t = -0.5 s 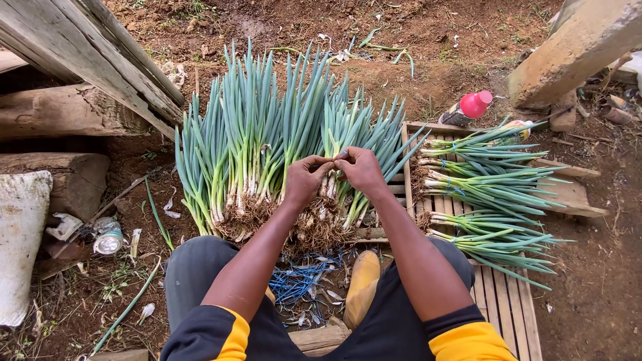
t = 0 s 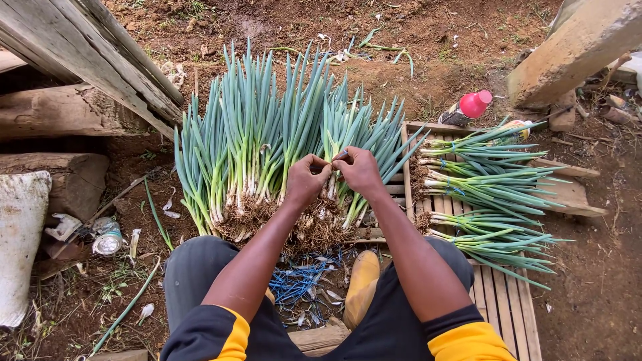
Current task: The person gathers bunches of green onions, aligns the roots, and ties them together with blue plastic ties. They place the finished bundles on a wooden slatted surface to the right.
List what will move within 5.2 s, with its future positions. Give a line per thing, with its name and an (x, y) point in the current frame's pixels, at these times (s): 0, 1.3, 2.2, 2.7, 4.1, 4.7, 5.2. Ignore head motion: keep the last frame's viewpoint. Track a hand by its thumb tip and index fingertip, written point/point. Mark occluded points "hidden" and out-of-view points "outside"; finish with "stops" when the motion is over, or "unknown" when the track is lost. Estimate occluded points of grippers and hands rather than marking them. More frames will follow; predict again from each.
right hand: (337, 162)/(336, 161) (339, 162)/(337, 163) (329, 172)/(330, 164) (329, 170)/(328, 166) (330, 166)/(327, 166) stops

